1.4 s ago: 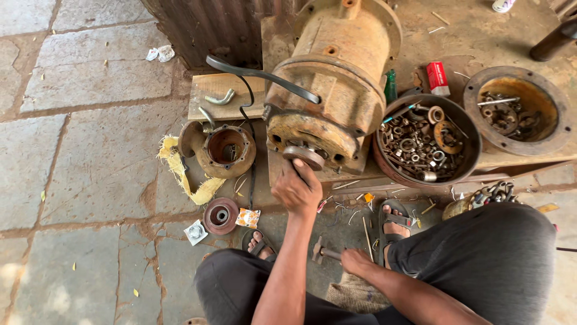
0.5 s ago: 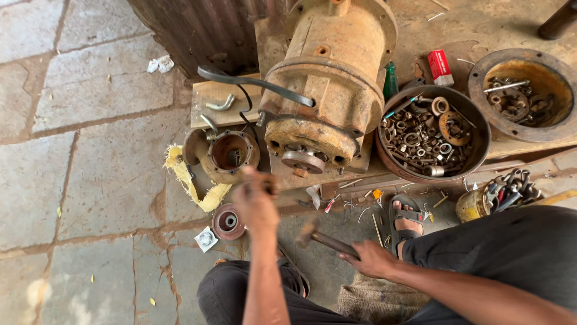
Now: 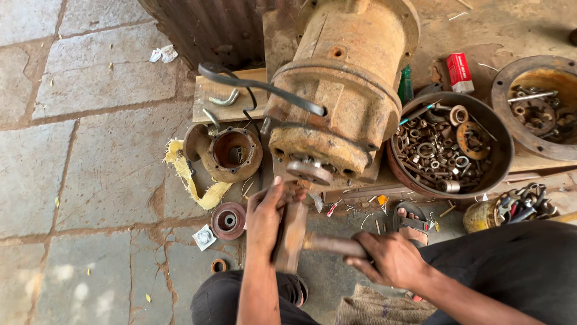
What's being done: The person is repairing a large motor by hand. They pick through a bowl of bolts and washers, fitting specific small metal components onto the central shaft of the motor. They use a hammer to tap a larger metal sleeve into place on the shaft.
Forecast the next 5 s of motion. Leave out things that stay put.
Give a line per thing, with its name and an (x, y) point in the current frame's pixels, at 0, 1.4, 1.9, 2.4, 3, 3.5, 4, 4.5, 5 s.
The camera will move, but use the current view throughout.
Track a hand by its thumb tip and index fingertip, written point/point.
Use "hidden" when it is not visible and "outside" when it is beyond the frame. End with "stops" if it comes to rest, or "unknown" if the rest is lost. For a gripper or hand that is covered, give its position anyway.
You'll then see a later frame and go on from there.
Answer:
hammer with wooden handle: (317, 242) (320, 244) (335, 266) (339, 263) (342, 262) (344, 263) (349, 263) stops
dark rusty metal sleeve: (290, 194) (289, 197) (294, 199) (291, 201) (299, 199) (296, 193) (294, 190) (308, 192) (311, 197)
left hand: (278, 181)/(295, 188) (307, 189)/(303, 197) (306, 183)/(295, 182) (302, 182)/(294, 189) (307, 184)/(314, 193) (304, 182)/(298, 188) (293, 178)/(303, 188) (295, 180)/(309, 188) (290, 184)/(310, 193)
right hand: (351, 260)/(357, 243) (344, 267)/(357, 272) (348, 282)/(364, 284) (351, 276)/(364, 275) (354, 277)/(367, 275) (356, 277)/(368, 273) (360, 275)/(372, 272) (358, 269)/(369, 266) (357, 269)/(366, 266)

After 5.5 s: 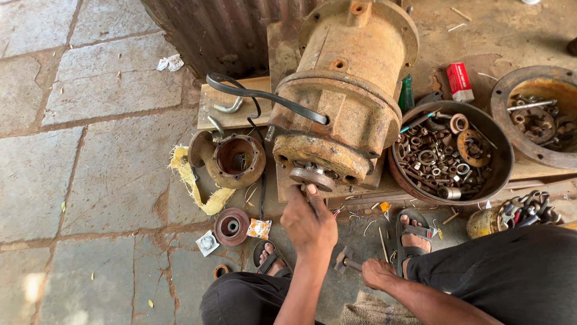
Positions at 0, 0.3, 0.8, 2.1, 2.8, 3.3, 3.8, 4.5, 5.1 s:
hammer with wooden handle: (352, 264) (352, 262) (351, 263) (352, 262) (352, 263) (354, 263) (353, 262) (348, 256) (349, 251)
dark rusty metal sleeve: (307, 198) (310, 204) (300, 201) (313, 208) (302, 195) (315, 196) (312, 203) (307, 216) (310, 219)
left hand: (306, 185)/(312, 198) (289, 190)/(310, 205) (288, 189)/(310, 208) (291, 189)/(312, 198) (307, 183)/(305, 187) (293, 186)/(314, 199) (300, 180)/(308, 188) (333, 197)/(290, 181) (320, 200)/(296, 188)
right hand: (366, 273)/(370, 272) (368, 271)/(372, 272) (365, 272)/(370, 273) (366, 273)/(371, 273) (365, 274)/(371, 273) (369, 272)/(374, 272) (367, 272)/(371, 271) (353, 266)/(367, 268) (349, 263)/(354, 250)

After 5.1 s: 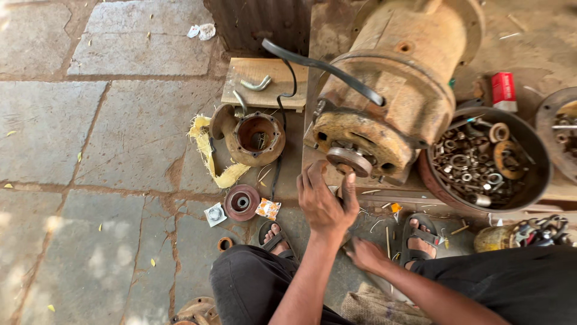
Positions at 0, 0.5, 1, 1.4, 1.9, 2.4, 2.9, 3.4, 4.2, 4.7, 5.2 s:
dark rusty metal sleeve: (334, 192) (301, 183) (297, 168) (302, 174) (271, 181) (313, 190) (352, 190) (328, 189) (307, 180) (333, 204) (315, 192)
rusty flat washer: hidden hidden hidden hidden hidden outside (416, 195) (372, 189) (392, 188) (377, 184) (343, 173)
left hand: (350, 175)/(325, 162) (318, 172)/(303, 170) (318, 170)/(298, 172) (317, 178)/(303, 164) (288, 172)/(281, 172) (329, 176)/(319, 173) (364, 179)/(351, 168) (341, 178)/(328, 172) (322, 165)/(302, 163) (352, 191)/(350, 191) (332, 177)/(329, 171)
right hand: (349, 254)/(357, 243) (359, 238)/(362, 225) (376, 261)/(385, 251) (447, 243)/(453, 237) outside outside (427, 199)/(431, 192) (385, 191)/(385, 185) (392, 196)/(392, 187) (380, 195)/(382, 185) (362, 185)/(367, 176)

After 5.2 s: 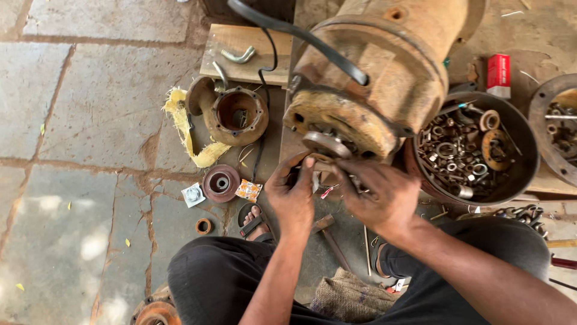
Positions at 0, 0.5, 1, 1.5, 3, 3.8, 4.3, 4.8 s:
dark rusty metal sleeve: (293, 177) (305, 169) (305, 162) (313, 168) (326, 187) (337, 163) (313, 187) (309, 180)
rusty flat washer: (320, 158) (330, 157) (328, 154) (327, 158) (344, 155) stops
left hand: (311, 161)/(309, 155) (319, 154)/(319, 156) (316, 151)/(319, 148) (317, 153)/(320, 147) (345, 171)/(324, 158) (350, 172)/(337, 160) (337, 168)/(324, 156) (331, 162)/(314, 154)
right hand: (339, 171)/(344, 161) (343, 166)/(348, 163) (347, 167)/(362, 168) (344, 169)/(360, 171) (374, 174)/(383, 174) unknown

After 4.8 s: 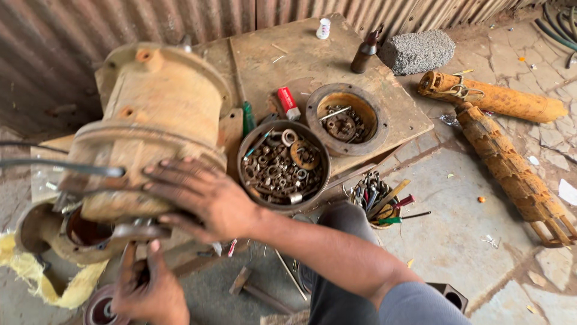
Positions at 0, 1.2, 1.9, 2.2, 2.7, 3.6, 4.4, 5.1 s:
dark rusty metal sleeve: (142, 273) hidden (152, 275) (152, 273) (151, 272) (158, 271) (159, 264) (151, 259)
left hand: (156, 243)/(137, 245) (157, 251)/(141, 246) (166, 249)/(146, 249) (168, 249)/(147, 248) (165, 250)/(148, 248) (168, 247)/(152, 248) (165, 244)/(160, 250) (158, 245)/(131, 241)
right hand: (165, 222)/(149, 184) (176, 230)/(152, 195) (191, 216)/(165, 189) (189, 218)/(164, 190) (189, 217)/(165, 189) (188, 218)/(163, 190) (186, 224)/(163, 196) (180, 224)/(162, 192)

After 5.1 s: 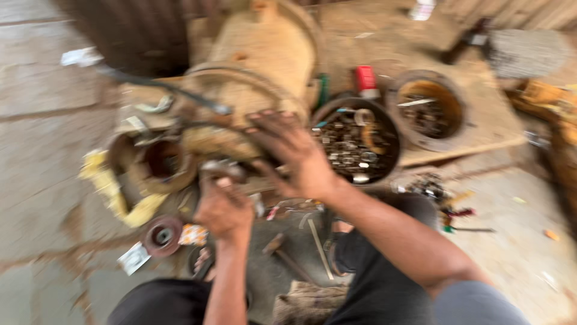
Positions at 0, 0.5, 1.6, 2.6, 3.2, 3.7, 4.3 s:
dark rusty metal sleeve: (222, 191) (219, 186) (211, 190) (220, 192) hidden hidden (290, 196)
left hand: (229, 180)/(206, 172) (222, 179)/(214, 179) (209, 181)/(213, 185) (200, 180)/(224, 192) (199, 174)/(199, 183) (206, 182)/(225, 186) (299, 183)/(303, 200)
right hand: (259, 163)/(255, 129) (259, 161)/(253, 124) (331, 139)/(333, 122) (332, 134)/(347, 117) (330, 150)/(315, 135) (381, 151)/(373, 138) (361, 149)/(343, 137)

